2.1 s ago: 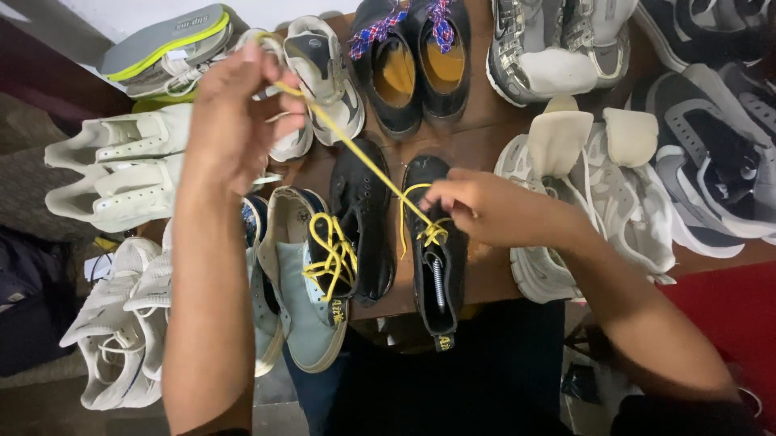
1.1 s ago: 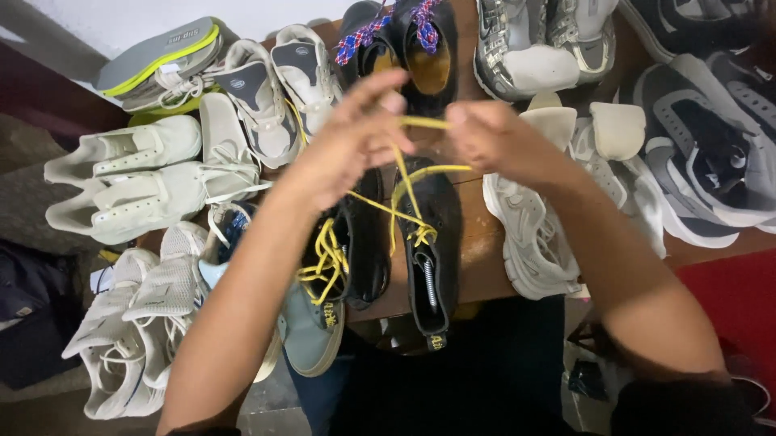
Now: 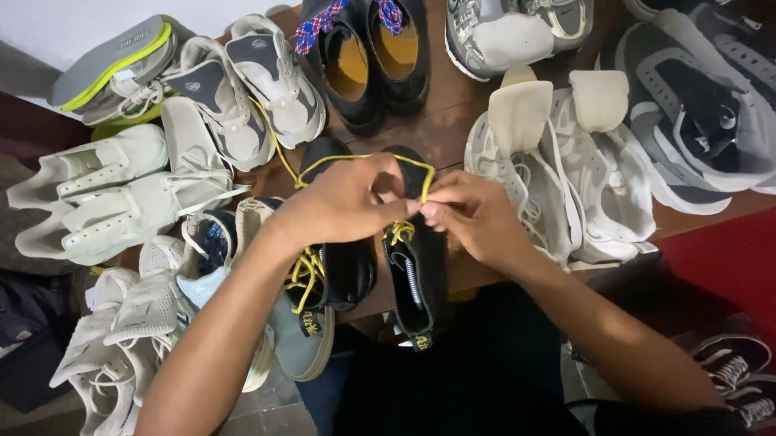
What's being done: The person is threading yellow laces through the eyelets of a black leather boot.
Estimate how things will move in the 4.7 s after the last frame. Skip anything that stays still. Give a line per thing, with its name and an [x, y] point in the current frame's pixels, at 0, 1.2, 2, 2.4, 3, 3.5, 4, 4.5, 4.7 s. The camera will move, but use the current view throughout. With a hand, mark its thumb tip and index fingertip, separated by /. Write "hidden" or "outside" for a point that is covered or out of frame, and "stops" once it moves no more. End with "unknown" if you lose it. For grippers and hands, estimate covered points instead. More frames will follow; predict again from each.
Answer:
yellow shoelace: [424, 188] [433, 198] [433, 207] [434, 208] [432, 209] [389, 197] [392, 186] [394, 176] [398, 174]
left hand: [418, 211]/[407, 200] [385, 225]/[401, 200] [404, 227]/[422, 164] [413, 228]/[432, 150] [406, 223]/[434, 160] [279, 41]/outside unknown
right hand: [423, 207]/[419, 204] [433, 222]/[431, 214] [438, 238]/[441, 231] [431, 240]/[429, 214] [414, 250]/[419, 184] [421, 276]/[407, 155] [414, 266]/[389, 234] [423, 194]/[437, 211] [465, 117]/[472, 151]

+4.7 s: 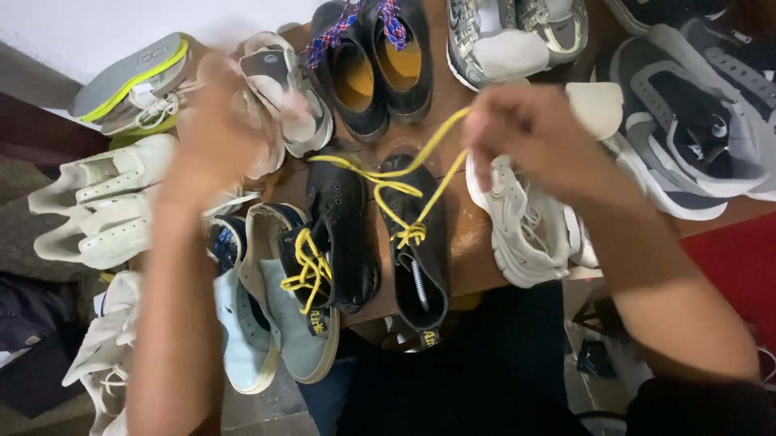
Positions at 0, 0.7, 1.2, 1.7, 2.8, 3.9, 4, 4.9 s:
yellow shoelace: [406, 176] [392, 199] [431, 193] [422, 178] [405, 217] [395, 232] [395, 233] [390, 240]
left hand: [284, 119]/[280, 114] [356, 116]/[364, 103] [358, 177]/[362, 187] [363, 236]/[378, 236] [389, 231]/[386, 227] [382, 245]/[393, 239] [380, 244]/[389, 238] [377, 257]/[377, 244]
right hand: [468, 122]/[475, 154] [400, 227]/[389, 207] [440, 90]/[428, 115] [502, 18]/[490, 50] [423, 241]/[445, 234] [404, 238]/[401, 236] [405, 231]/[407, 244] [402, 231]/[401, 250]

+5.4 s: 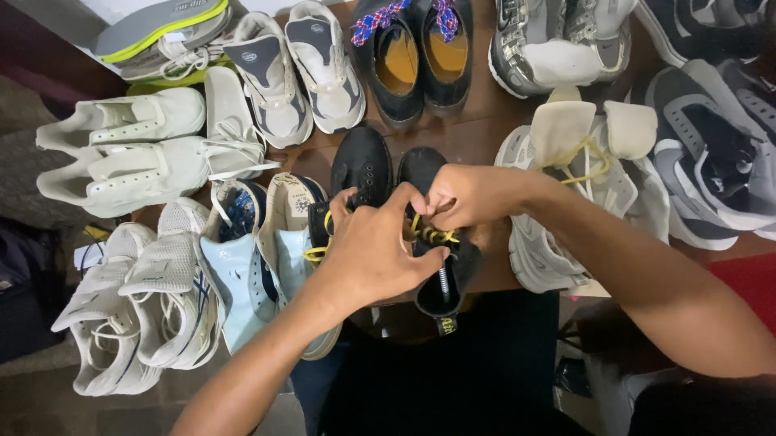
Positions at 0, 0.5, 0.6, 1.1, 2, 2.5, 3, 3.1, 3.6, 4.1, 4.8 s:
yellow shoelace: [430, 230] [442, 196] [448, 195] [455, 189] [440, 191] [450, 197] [438, 182] [420, 181] [469, 179] [413, 180] [460, 185]
left hand: [440, 255]/[424, 214] [437, 245]/[419, 185] [440, 242]/[418, 174] [434, 253]/[443, 166] [457, 94]/[489, 57] [296, 99]/[279, 114] [430, 52]/outside [338, 4]/outside [414, 10]/outside [327, 10]/outside [442, 213]/[445, 174]
right hand: [437, 224]/[457, 229] [500, 78]/[492, 96] [614, 38]/[565, 76] [726, 111]/[699, 124] [424, 163]/[413, 162] [538, 30]/[508, 60] outside/[681, 13] [729, 18]/[707, 31] [443, 141]/[431, 60] [482, 127]/[476, 149] [466, 201]/[459, 196]

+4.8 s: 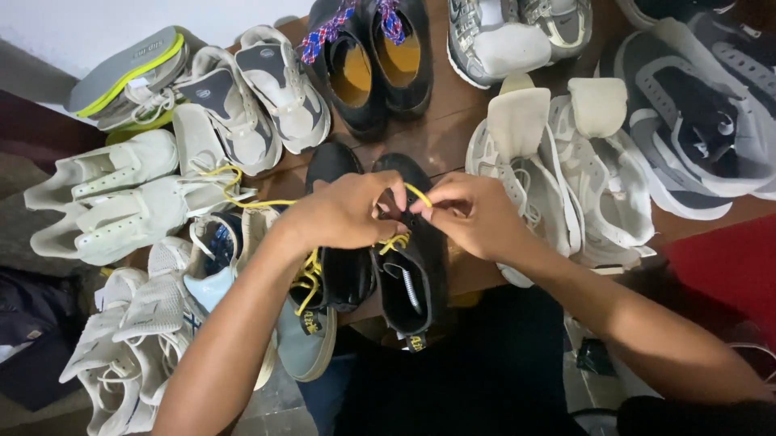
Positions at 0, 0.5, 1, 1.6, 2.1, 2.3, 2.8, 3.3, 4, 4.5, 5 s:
yellow shoelace: [416, 196] [419, 200] [423, 207] [419, 205] [407, 207] [387, 206] [348, 190] [418, 213] [379, 216] [389, 213] [382, 221]
left hand: [399, 228]/[403, 186] [398, 227]/[410, 207] [412, 224]/[413, 204] [406, 213]/[407, 195] [389, 198]/[385, 173] [343, 158]/[339, 118] outside [388, 213]/[386, 201] [323, 217]/[334, 231] [321, 251]/[344, 265] [367, 242]/[359, 248]
right hand: [424, 212]/[417, 208] [428, 221]/[423, 214] [442, 218]/[438, 221] [413, 245]/[425, 213] [413, 267]/[409, 181] [409, 256]/[398, 201] [379, 233]/[371, 227] [533, 88]/[576, 149] [502, 41]/[489, 100] [489, 67]/[492, 20] [391, 237]/[397, 238]

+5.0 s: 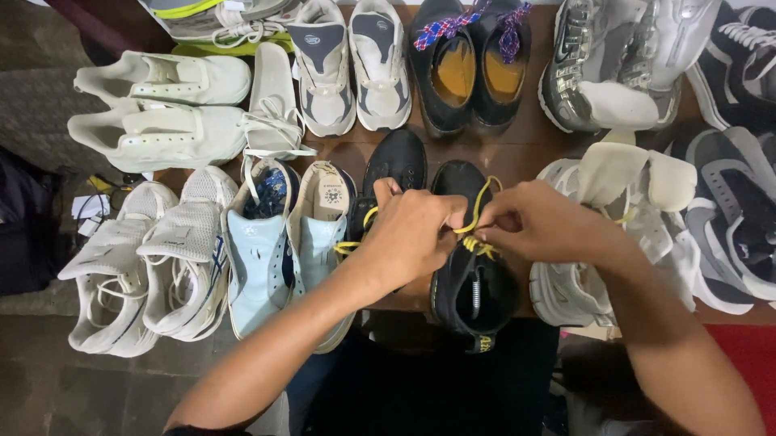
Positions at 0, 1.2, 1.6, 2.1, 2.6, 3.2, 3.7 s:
yellow shoelace: [475, 220] [468, 218] [463, 211] [463, 214] [459, 223] [466, 224] [465, 236]
left hand: [454, 235]/[445, 238] [455, 232]/[449, 231] [453, 224]/[438, 238] [437, 234]/[445, 222] [444, 240]/[440, 244] [447, 232]/[437, 240] [444, 243]/[447, 243]
right hand: [479, 238]/[481, 240] [485, 236]/[470, 242] [481, 238]/[476, 241] [479, 236]/[469, 233] [480, 236]/[467, 234] [472, 217]/[476, 242] [478, 230]/[463, 236]

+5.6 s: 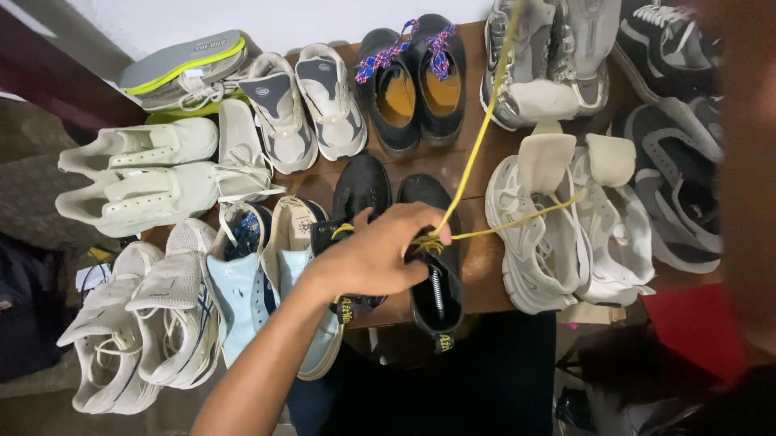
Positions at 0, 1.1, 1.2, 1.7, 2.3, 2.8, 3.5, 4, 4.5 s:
black leather boot: [434, 262] [435, 255] [435, 255] [435, 255] [443, 253] stops
yellow shoelace: [453, 208] [421, 201] [420, 200] [430, 225] [423, 217] [464, 219] [429, 196] [397, 203] [398, 209]
left hand: [422, 261]/[444, 233] [396, 110]/[417, 127] [413, 98]/[435, 113] [310, 151]/[304, 181] [456, 288]/[434, 216] [472, 232]/[447, 193] [365, 94]/[363, 51] [301, 89]/[314, 83] [269, 112]/[276, 101]
right hand: [496, 43]/[486, 62] [430, 190]/[414, 173] [407, 186]/[391, 180] [518, 102]/[526, 141] [445, 235]/[445, 222] [470, 197]/[522, 209] [529, 143]/[559, 184] [449, 222]/[441, 219] [452, 244]/[460, 243]

